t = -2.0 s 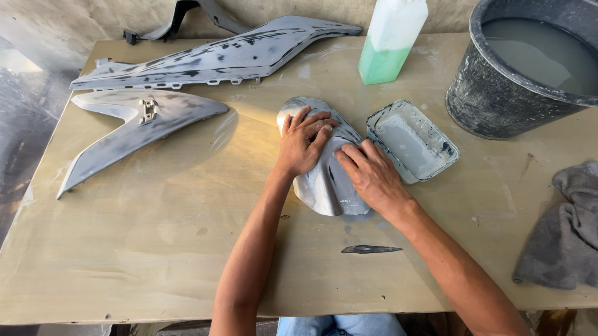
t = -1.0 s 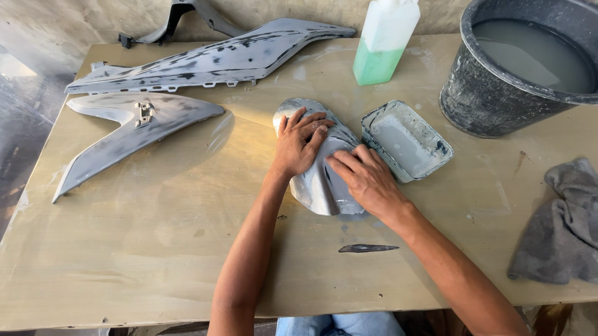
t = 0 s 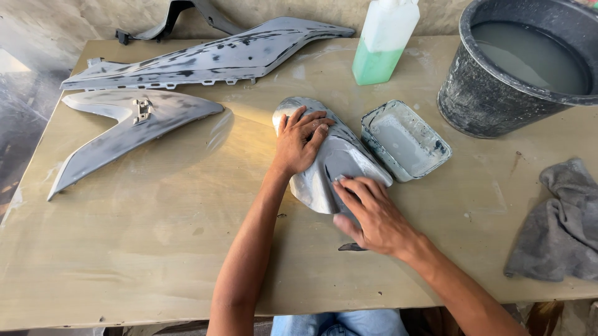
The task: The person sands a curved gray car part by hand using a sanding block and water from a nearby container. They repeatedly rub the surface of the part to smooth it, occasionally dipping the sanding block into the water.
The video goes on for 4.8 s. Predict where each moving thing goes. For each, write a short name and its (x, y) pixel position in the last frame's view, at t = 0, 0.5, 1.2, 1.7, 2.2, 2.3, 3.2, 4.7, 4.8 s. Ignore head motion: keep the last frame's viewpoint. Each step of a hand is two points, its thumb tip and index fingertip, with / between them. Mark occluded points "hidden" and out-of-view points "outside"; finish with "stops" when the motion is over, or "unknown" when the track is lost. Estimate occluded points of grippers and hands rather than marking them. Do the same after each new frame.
small piece of sandpaper: (341, 181) (344, 172) (347, 187) (344, 185) (335, 186) (335, 190) (326, 178) (325, 173) (323, 165)
right hand: (334, 219)/(332, 187) (330, 234)/(331, 176) (335, 247)/(338, 193) (336, 251)/(331, 192) (336, 253)/(322, 188) (340, 253)/(324, 191) (331, 231)/(314, 183) (330, 217)/(313, 174) (324, 207)/(311, 169)

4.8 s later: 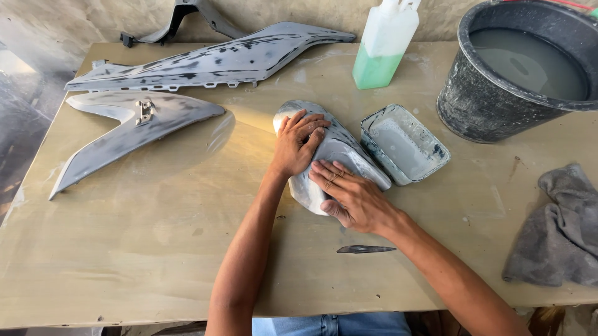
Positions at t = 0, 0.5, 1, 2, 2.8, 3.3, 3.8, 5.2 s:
small piece of sandpaper: (321, 168) (322, 174) (327, 186) (330, 200) (329, 182) (335, 202) (338, 187) (351, 191)
right hand: (322, 209)/(309, 171) (330, 213)/(311, 173) (331, 231)/(314, 188) (338, 254)/(319, 205) (331, 227)/(317, 185) (343, 256)/(324, 205) (330, 256)/(329, 190) (333, 257)/(340, 195)

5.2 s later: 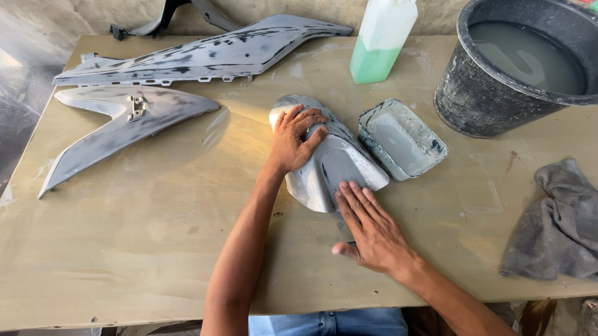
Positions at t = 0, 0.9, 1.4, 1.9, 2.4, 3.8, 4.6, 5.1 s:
small piece of sandpaper: (348, 189) (340, 154) (348, 158) (350, 175) (349, 184) (340, 163) stops
left hand: (327, 130)/(328, 121) (324, 130)/(327, 122) (325, 131)/(327, 122) (329, 137)/(328, 120) stops
right hand: (330, 255)/(336, 193) (321, 210)/(329, 158) (327, 214)/(335, 163) (334, 238)/(337, 178) (336, 245)/(337, 188) (328, 199)/(327, 166) (324, 211)/(330, 163) (327, 212)/(328, 166)

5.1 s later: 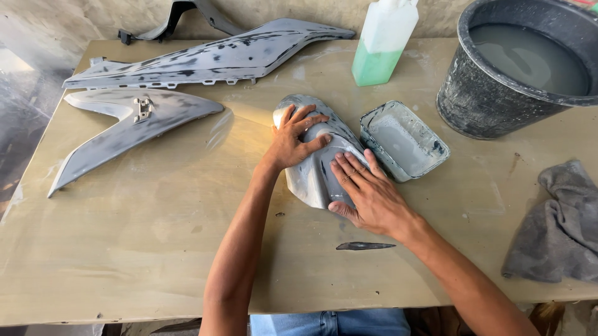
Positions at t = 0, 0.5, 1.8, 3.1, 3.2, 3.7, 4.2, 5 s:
small piece of sandpaper: (343, 160) (355, 175) hidden (340, 164) (340, 171) (339, 180) (344, 159) (343, 162)
left hand: (330, 137)/(328, 117) (342, 178)/(329, 132) (290, 188)/(318, 152) (294, 189)/(314, 149) stops
right hand: (329, 208)/(331, 162) (363, 203)/(346, 175) (346, 172)/(331, 176) (324, 208)/(331, 165) (323, 224)/(331, 177) (325, 232)/(329, 184) (330, 202)/(336, 160) (325, 210)/(333, 165)

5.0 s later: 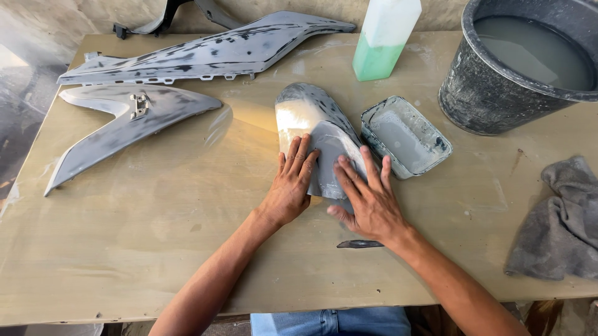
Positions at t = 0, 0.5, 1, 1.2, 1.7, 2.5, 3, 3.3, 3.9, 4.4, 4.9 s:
small piece of sandpaper: (344, 163) (340, 182) (342, 173) (342, 168) (341, 181) (341, 176) (341, 177) (341, 168) (344, 180) (344, 174) (343, 170)
right hand: (327, 212)/(334, 166) (326, 231)/(330, 185) (329, 218)/(333, 176) (328, 216)/(332, 172) (329, 227)/(332, 185) (326, 224)/(332, 181) (327, 225)/(332, 181) (324, 215)/(332, 172) (328, 224)/(334, 181) (328, 217)/(335, 177) (324, 212)/(333, 172)

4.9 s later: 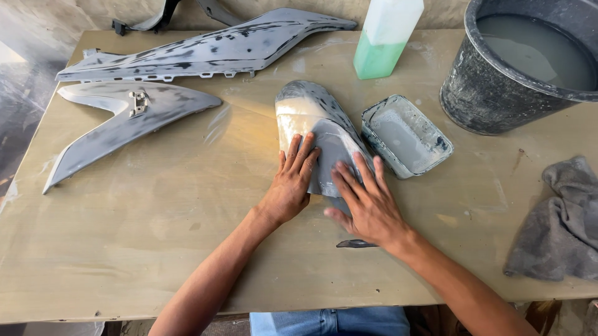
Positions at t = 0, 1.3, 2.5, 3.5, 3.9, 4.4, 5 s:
small piece of sandpaper: (342, 169) (349, 175) (343, 155) (341, 158) (344, 172) (345, 163) (340, 151)
right hand: (322, 211)/(331, 171) (324, 226)/(340, 180) (313, 204)/(331, 158) (314, 219)/(330, 161) (318, 239)/(334, 176) (334, 193)/(334, 166) (327, 183)/(329, 154)

